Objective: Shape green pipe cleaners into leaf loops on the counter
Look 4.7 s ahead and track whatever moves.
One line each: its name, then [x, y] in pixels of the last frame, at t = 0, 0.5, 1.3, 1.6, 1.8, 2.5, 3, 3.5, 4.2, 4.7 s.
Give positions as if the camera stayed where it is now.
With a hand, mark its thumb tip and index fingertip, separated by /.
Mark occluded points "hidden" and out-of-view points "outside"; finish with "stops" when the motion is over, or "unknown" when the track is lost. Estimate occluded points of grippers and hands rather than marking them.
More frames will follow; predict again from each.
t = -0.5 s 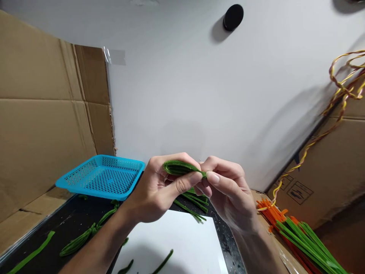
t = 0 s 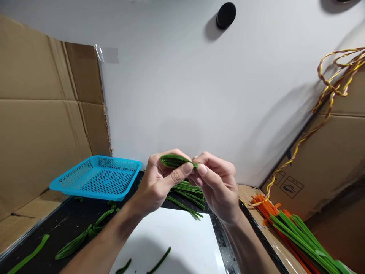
green pipe cleaner leaf loop: [177, 161] [188, 152] [193, 159] [192, 161] [192, 162] [195, 161] [188, 153] [183, 153] [191, 156] [192, 155]
left hand: [195, 165]/[195, 175] [187, 151]/[182, 159] [194, 155]/[195, 166] [199, 161]/[199, 173] [201, 164]/[198, 174] [197, 159]/[196, 173] [188, 144]/[182, 166] [182, 145]/[172, 163] [191, 157]/[191, 153] [194, 156]/[186, 160]
right hand: [198, 165]/[198, 180] [204, 157]/[197, 163] [200, 162]/[199, 166] [206, 156]/[202, 170] [204, 154]/[204, 172] [206, 153]/[203, 172] [200, 152]/[203, 166] [199, 147]/[197, 168] [197, 151]/[193, 156] [187, 160]/[190, 159]

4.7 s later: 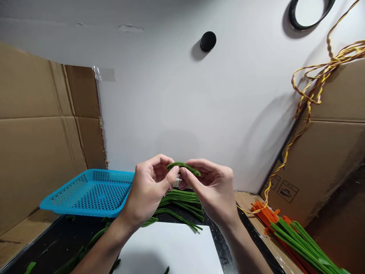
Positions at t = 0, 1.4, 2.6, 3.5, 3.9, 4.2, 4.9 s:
green pipe cleaner leaf loop: [184, 167] [189, 168] [189, 164] [184, 175] [181, 178] [173, 180] [165, 204]
left hand: [185, 168]/[178, 172] [188, 172]/[180, 188] [184, 174]/[179, 185] [186, 168]/[183, 173] [189, 180]/[182, 189] [182, 181]/[174, 192] [188, 211]/[182, 220]
right hand: [179, 172]/[182, 171] [184, 169]/[185, 167] [184, 167]/[184, 165] [184, 176]/[183, 170] [188, 178]/[182, 178] [191, 185]/[179, 183] [188, 209]/[188, 238]

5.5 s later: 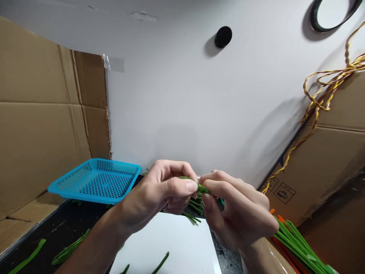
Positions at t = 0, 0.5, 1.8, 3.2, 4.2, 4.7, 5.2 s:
green pipe cleaner leaf loop: [194, 185] [195, 183] [174, 188] [196, 164] [190, 165] [187, 160] [189, 160]
left hand: [202, 185]/[192, 194] [206, 182]/[192, 192] [188, 193]/[192, 195] [193, 152]/[188, 175] [192, 155]/[190, 171] [196, 163]/[189, 165] [196, 164]/[190, 165]
right hand: [206, 195]/[199, 200] [208, 189]/[202, 199] [190, 177]/[205, 190] [210, 162]/[210, 174] [199, 163]/[193, 179] [190, 163]/[182, 170] [186, 171]/[184, 167]

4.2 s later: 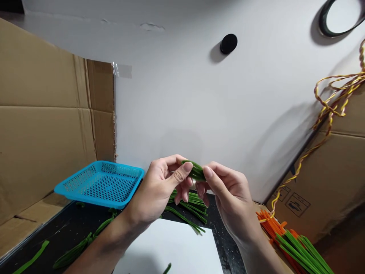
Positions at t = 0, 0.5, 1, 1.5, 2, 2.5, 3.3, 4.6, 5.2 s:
green pipe cleaner leaf loop: [195, 170] [191, 165] [193, 165] [193, 166] [208, 165] [208, 173] [204, 171] [198, 175] [191, 162]
left hand: [198, 161]/[195, 177] [202, 169]/[194, 170] [202, 170]/[195, 170] [198, 167]/[194, 175] [194, 156]/[192, 172] [199, 174]/[199, 154] [199, 169]/[191, 189] [205, 183]/[210, 169] [195, 169]/[196, 171]
right hand: [204, 169]/[198, 186] [195, 169]/[186, 176] [191, 177]/[189, 173] [190, 178]/[187, 175] [208, 170]/[208, 173] [224, 166]/[222, 165] [215, 170]/[214, 168] [210, 163]/[206, 190] [210, 173]/[210, 164]

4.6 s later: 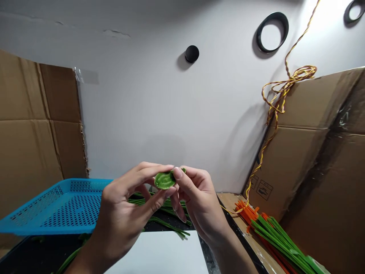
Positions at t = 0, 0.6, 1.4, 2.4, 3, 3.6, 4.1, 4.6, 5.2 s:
green pipe cleaner leaf loop: [168, 180] [159, 167] [126, 242] [126, 235] [126, 235] [126, 235] hidden hidden hidden
short green pipe cleaner piece: hidden hidden outside outside outside [153, 185] [169, 181] [157, 174] [148, 174]
left hand: [171, 188]/[175, 172] [158, 175]/[161, 177] [104, 147]/[118, 154] [85, 142]/[101, 147] [84, 146]/[98, 152] [123, 148]/[137, 154] [170, 191]/[174, 175] [159, 174]/[163, 185] [153, 160]/[155, 168]
right hand: [174, 167]/[173, 193] [173, 177]/[175, 167] [142, 236]/[143, 250] [160, 221]/[154, 215] outside [157, 195]/[154, 195] [174, 182]/[170, 187] [177, 193]/[159, 187] [171, 191]/[156, 188]

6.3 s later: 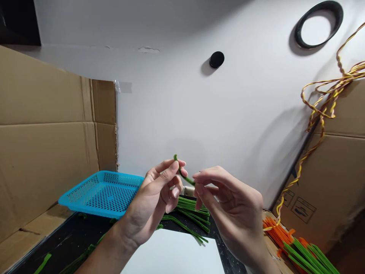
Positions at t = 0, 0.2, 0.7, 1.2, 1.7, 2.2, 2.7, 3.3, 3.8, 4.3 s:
short green pipe cleaner piece: [182, 174] [184, 175] [187, 175] [187, 174] [191, 172] [195, 172] [193, 175] [194, 182] [199, 186] [194, 183]
left hand: [181, 161]/[184, 165] [180, 162]/[181, 167] [181, 162]/[180, 168] [179, 163]/[178, 163] [184, 165]/[185, 166] [182, 164]/[182, 167] [183, 165]/[181, 166] [189, 171]/[190, 174] [201, 177]/[199, 185] [196, 175]/[191, 183]
right hand: [201, 186]/[193, 183] [202, 184]/[197, 179] [202, 181]/[201, 174] [195, 184]/[197, 178] [205, 175]/[206, 180] [209, 176]/[208, 173] [208, 176]/[207, 181] [204, 177]/[207, 188] [201, 176]/[204, 187] [194, 182]/[197, 191]

